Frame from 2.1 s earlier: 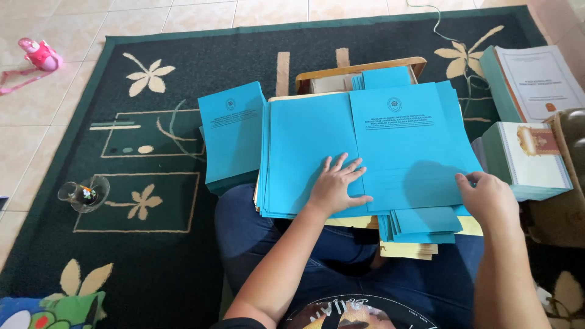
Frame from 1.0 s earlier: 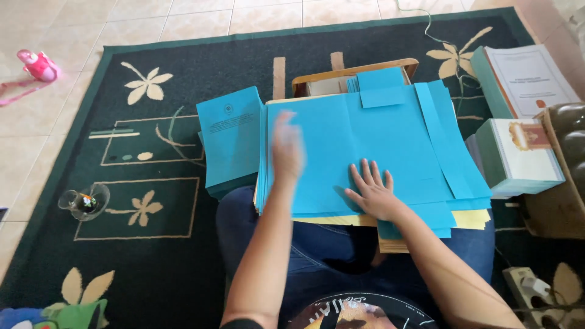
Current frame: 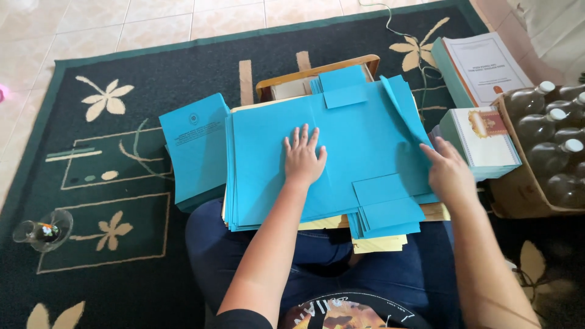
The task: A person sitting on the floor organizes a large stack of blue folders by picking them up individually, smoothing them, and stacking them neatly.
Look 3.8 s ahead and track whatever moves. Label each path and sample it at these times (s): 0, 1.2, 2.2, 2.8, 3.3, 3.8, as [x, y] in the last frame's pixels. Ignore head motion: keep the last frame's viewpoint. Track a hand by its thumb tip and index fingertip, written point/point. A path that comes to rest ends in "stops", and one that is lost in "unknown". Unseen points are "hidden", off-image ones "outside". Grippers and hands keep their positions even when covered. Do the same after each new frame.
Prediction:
right hand: [437, 169]/[422, 147] [386, 134]/[392, 112] [343, 198]/[342, 170] [330, 133]/[368, 119] [324, 99]/[355, 86] [340, 102]/[357, 81]

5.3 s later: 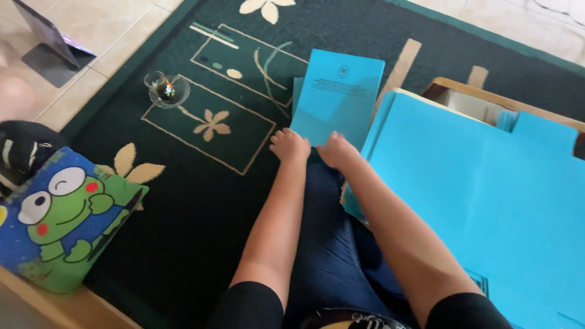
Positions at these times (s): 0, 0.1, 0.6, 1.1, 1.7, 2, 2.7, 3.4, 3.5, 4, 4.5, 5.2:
blue paper folder: [336, 99] [336, 100] [341, 103] [334, 91] [555, 125] [535, 205] [537, 207] [550, 205] [551, 202] [494, 190] [477, 184] [465, 183]
left hand: [301, 140]/[287, 134] [300, 140]/[284, 136] [298, 135]/[284, 132] [285, 126]/[282, 116] [446, 180]/[446, 167] [481, 204]/[489, 185] [474, 236]/[474, 199] [470, 239]/[477, 195] [469, 240]/[478, 195] [382, 109]/[409, 105] [467, 179]/[472, 157] [466, 179]/[468, 156]
right hand: [316, 148]/[334, 139] [326, 161]/[334, 156] [330, 155]/[336, 160] [317, 136]/[338, 131] [570, 204]/outside [584, 263]/outside [566, 260]/[576, 249] outside outside/[558, 222] [463, 220]/[460, 198] [452, 222]/[455, 199] [515, 230]/[523, 222]

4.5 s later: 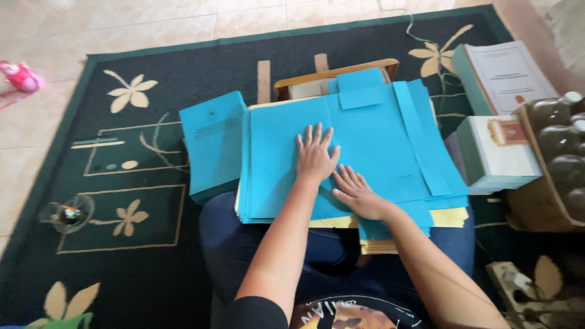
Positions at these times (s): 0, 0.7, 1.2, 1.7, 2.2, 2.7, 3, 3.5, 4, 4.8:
right hand: [334, 192]/[333, 171] [389, 167]/[396, 156] [408, 164]/[421, 144] [384, 102]/[396, 84] [400, 170]/[408, 127] [374, 217]/[372, 155] [369, 215]/[376, 159] [333, 112]/[367, 104] [346, 98]/[354, 82] [386, 131]/[407, 112]

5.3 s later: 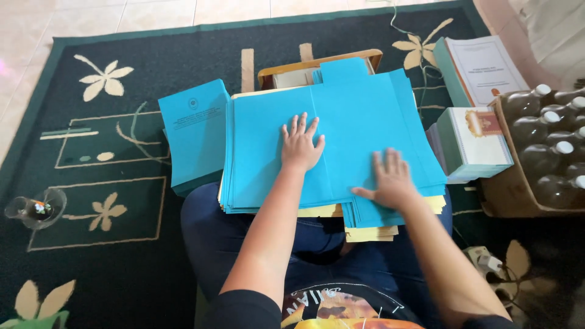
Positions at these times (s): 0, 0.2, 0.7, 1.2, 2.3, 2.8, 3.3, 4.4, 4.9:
blue paper folder: [195, 132] [195, 132] [195, 132] [200, 133] [199, 125] [269, 83] [380, 136] [379, 133] [336, 141]
left hand: [321, 138]/[317, 120] [321, 139]/[317, 121] [305, 152]/[306, 150] [187, 166]/[177, 171] [161, 164]/[159, 159] [232, 157]/[226, 148] [341, 175]/[337, 153] [344, 184]/[337, 153] [248, 124]/[276, 122]
right hand: [352, 191]/[376, 153] [357, 179]/[370, 154] [388, 167]/[418, 151] [196, 144]/[212, 142] [213, 154]/[231, 145] [328, 123]/[341, 103] [428, 169]/[437, 157] [381, 155]/[383, 138] [323, 177]/[327, 154]

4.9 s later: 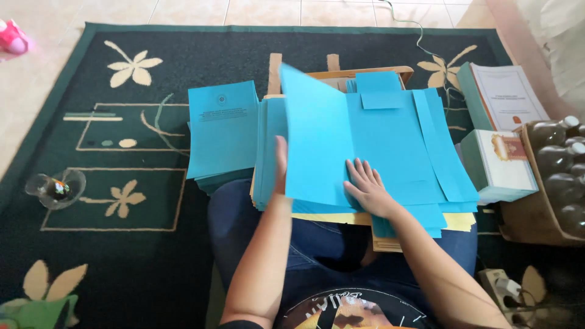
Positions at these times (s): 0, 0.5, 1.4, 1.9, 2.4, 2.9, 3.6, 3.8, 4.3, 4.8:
blue paper folder: [358, 148] [370, 151] [352, 147] [343, 144] [350, 139] [352, 143] stops
left hand: [278, 125]/[301, 125] [349, 143]/[346, 128] [343, 150]/[339, 132] stops
right hand: [343, 183]/[346, 161] [349, 179]/[347, 163] [452, 184]/[457, 158] [403, 155]/[415, 132] [379, 120]/[396, 99] [398, 216]/[397, 154] [344, 117]/[371, 101] [341, 106]/[359, 89] [361, 105]/[378, 89] [396, 177]/[424, 156]

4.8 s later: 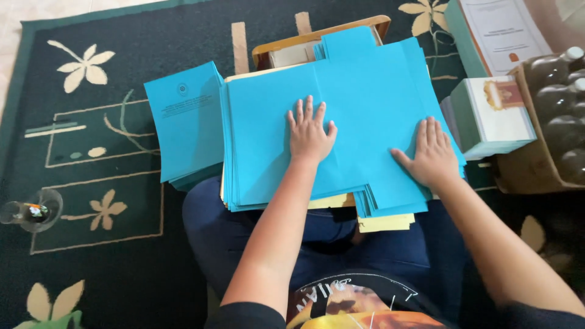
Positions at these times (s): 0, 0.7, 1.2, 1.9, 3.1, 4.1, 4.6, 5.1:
blue paper folder: [331, 128] [295, 149] [295, 149] [295, 149] [295, 149] [295, 149] [295, 149] hidden
blue paper folder: [186, 120] [186, 120] [186, 120] [201, 123] [387, 116] [387, 123] [391, 117] [337, 133]
left hand: [330, 125]/[323, 106] [332, 129]/[326, 112] [217, 149]/[217, 146] [181, 171]/[168, 178] [339, 160]/[338, 140] [356, 179]/[344, 146] [354, 183]/[344, 146] [209, 149]/[238, 122]
right hand: [393, 151]/[424, 122] [391, 145]/[432, 128] [357, 151]/[374, 139] [227, 172]/[235, 164] [441, 155]/[453, 136] [440, 161]/[456, 153] [448, 132]/[437, 127] [330, 173]/[336, 145]

